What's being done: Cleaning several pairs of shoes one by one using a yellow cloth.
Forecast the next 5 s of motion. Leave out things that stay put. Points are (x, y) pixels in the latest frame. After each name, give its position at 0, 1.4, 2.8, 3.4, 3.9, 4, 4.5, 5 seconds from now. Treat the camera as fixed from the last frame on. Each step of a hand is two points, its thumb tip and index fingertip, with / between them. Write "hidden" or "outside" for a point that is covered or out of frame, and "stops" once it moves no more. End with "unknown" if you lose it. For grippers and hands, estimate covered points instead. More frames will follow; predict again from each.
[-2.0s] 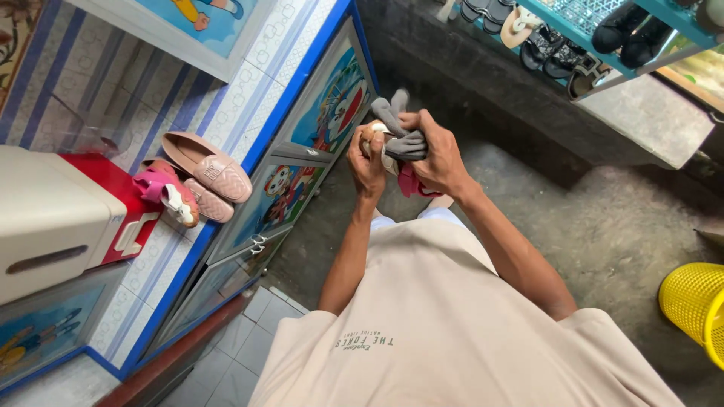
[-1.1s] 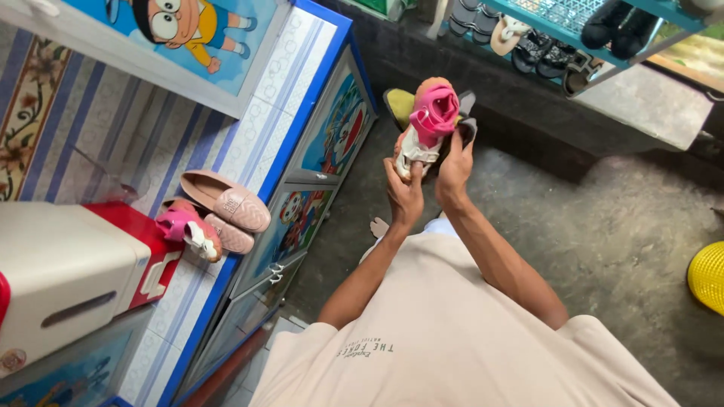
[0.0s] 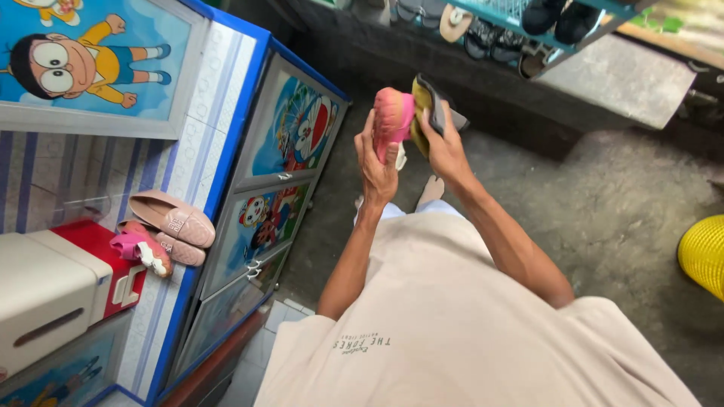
yellow and grey cloth: (427, 111) (300, 34) (394, 137) (474, 102) (507, 77) (504, 81) (497, 64) (387, 94)
pink and white child's sandal: (391, 124) (326, 129) (418, 60) (490, 34) (509, 4) (507, 3) outside outside
left hand: (396, 148)/(373, 118) (316, 97)/(338, 96) (397, 62)/(420, 68) (482, 63)/(478, 59) outside/(491, 4) outside/(498, 5) (491, 28)/(487, 25) (390, 93)/(384, 101)
right hand: (424, 116)/(418, 102) (314, 86)/(321, 58) (409, 90)/(421, 78) (503, 60)/(494, 62) (518, 54)/(514, 54) (519, 54)/(515, 56) (499, 62)/(509, 38) (383, 75)/(375, 67)

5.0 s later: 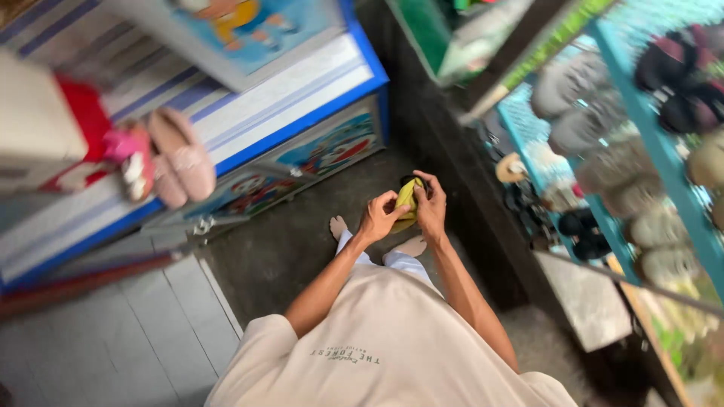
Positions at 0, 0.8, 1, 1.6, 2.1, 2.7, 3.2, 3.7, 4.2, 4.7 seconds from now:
yellow and grey cloth: (406, 203) (181, 193) (158, 184) (242, 166) (345, 104) (354, 132) (445, 189) (450, 236) (478, 251) (498, 244)
pink and white child's sandal: (131, 158) (91, 152) (76, 153) (164, 138) (286, 173) (383, 142) (426, 172) (519, 194) (563, 169) (560, 166)
left hand: (408, 206)/(399, 205) (118, 171)/(131, 177) (113, 177)/(112, 174) (209, 165)/(204, 132) (311, 176)/(323, 155) (373, 176)/(356, 142) (414, 177)/(411, 165) (479, 215)/(479, 205) (539, 169)/(535, 162) (541, 160)/(529, 170)
right hand: (416, 187)/(415, 175) (181, 173)/(182, 164) (166, 155)/(168, 154) (255, 132)/(259, 131) (323, 160)/(316, 137) (402, 171)/(393, 165) (425, 193)/(439, 189) (482, 219)/(473, 222) (498, 238)/(492, 239) (513, 231)/(505, 230)

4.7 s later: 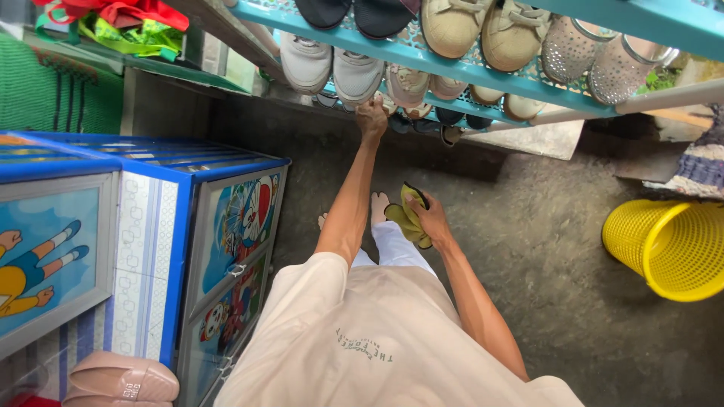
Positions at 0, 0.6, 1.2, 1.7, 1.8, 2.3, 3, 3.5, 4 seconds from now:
yellow and grey cloth: (408, 216) (335, 217) (210, 356) (193, 352) (191, 340) (197, 312) (227, 307) (173, 285) (123, 306)
pink and white child's sandal: (386, 105) (341, 110) stops
pale pink loafer: (124, 376) (124, 376) (157, 349) (192, 292) (204, 294) (239, 269) (255, 265) (231, 267) (252, 253)
left hand: (380, 93)/(382, 108) (331, 222)/(337, 218) outside (184, 385)/(162, 393) (190, 393)/(148, 396) (182, 336)/(195, 309) (198, 313)/(222, 305) (182, 316)/(192, 300) (187, 308)/(194, 278)
right hand: (407, 197)/(405, 196) (329, 209)/(324, 201) (189, 338)/(185, 347) (163, 361)/(156, 336) (162, 349)/(166, 336) (181, 302)/(183, 295) (226, 361)/(229, 346) (185, 327)/(185, 314) (152, 336)/(131, 321)

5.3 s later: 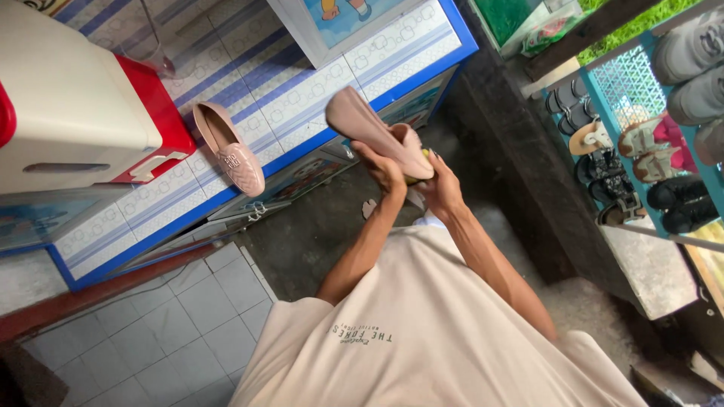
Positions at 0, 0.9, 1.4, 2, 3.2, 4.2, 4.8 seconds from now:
yellow and grey cloth: (423, 165) (425, 164) (454, 211) (480, 242) (587, 184) (577, 190) (564, 131)
pale pink loafer: (379, 136) (396, 121) (439, 160) (559, 184) (644, 151) (657, 66) (657, 66)
left hand: (349, 145)/(357, 130) (388, 141)/(376, 119) (401, 153)/(416, 131) (520, 206)/(524, 182) (610, 154)/(596, 150) (613, 149)/(601, 145) (563, 128)/(549, 128)
right hand: (431, 156)/(419, 153) (446, 160)/(444, 170) (471, 174)/(474, 165) (524, 217)/(516, 217) (613, 165)/(610, 170) (624, 184)/(615, 184) (579, 130)/(572, 125)

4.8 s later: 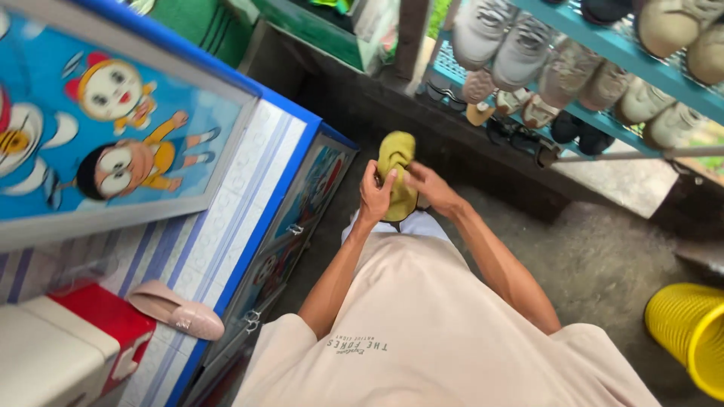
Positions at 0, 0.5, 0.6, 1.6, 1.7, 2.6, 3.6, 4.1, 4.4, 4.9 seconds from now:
yellow and grey cloth: (397, 173) (269, 250) (254, 266) (270, 278) (236, 279) (275, 286) (231, 340) (258, 319) (301, 279) (339, 275)
pale pink loafer: (178, 311) (178, 311) (178, 311) (247, 257) (272, 247) (265, 246) (240, 259) (240, 265) (235, 278) (275, 271)
left hand: (396, 170)/(387, 173) (201, 290)/(199, 286) (174, 314)/(165, 310) (195, 320)/(214, 318) (227, 306)/(236, 291) (258, 302)/(255, 290) (199, 303)/(234, 266) (202, 305)/(208, 275) (211, 315)/(206, 292) (290, 296)/(274, 254)
right hand: (403, 173)/(399, 165) (255, 241)/(250, 236) (241, 255)/(235, 250) (266, 266)/(264, 263) (240, 294)/(236, 285) (255, 268)/(260, 238) (216, 383)/(195, 354) (271, 364)/(265, 344) (302, 222)/(307, 238) (286, 317)/(281, 261)

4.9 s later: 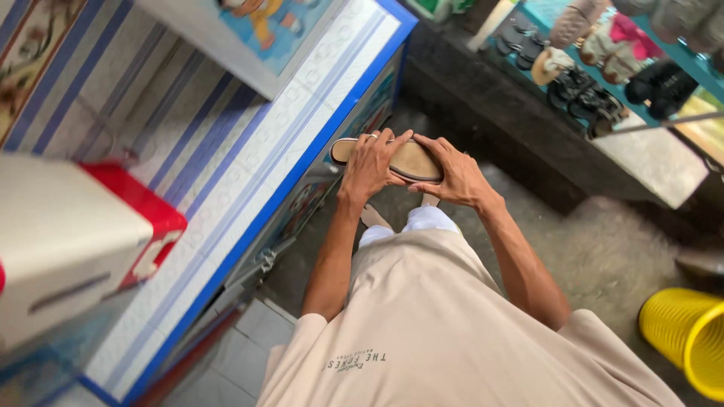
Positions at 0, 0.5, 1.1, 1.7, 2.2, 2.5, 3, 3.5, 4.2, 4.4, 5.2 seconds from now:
yellow and grey cloth: (452, 174) (485, 182) (573, 109) (525, 76) (521, 73) (530, 77) (544, 78) (532, 56) (358, 83) (303, 74) outside
pale pink loafer: (388, 158) (533, 114) (576, 53) (547, 42) (542, 51) (544, 53) outside outside stops
left hand: (408, 179)/(410, 126) (499, 130)/(491, 118) (559, 68)/(548, 58) (547, 46)/(540, 46) (545, 43)/(538, 45) (546, 41)/(541, 48) (544, 46)/(541, 50) (533, 46)/(525, 50) (325, 102)/(323, 99) (286, 146)/(286, 142) (404, 108)/(400, 111)
right hand: (410, 192)/(416, 135) (549, 139)/(511, 138) (581, 67)/(569, 70) (548, 51)/(545, 51) (551, 53)/(544, 53) (558, 55)/(553, 56) (577, 62)/(569, 63) (538, 50)/(541, 40) (352, 77)/(350, 53) (299, 70)/(293, 44) (418, 115)/(418, 106)

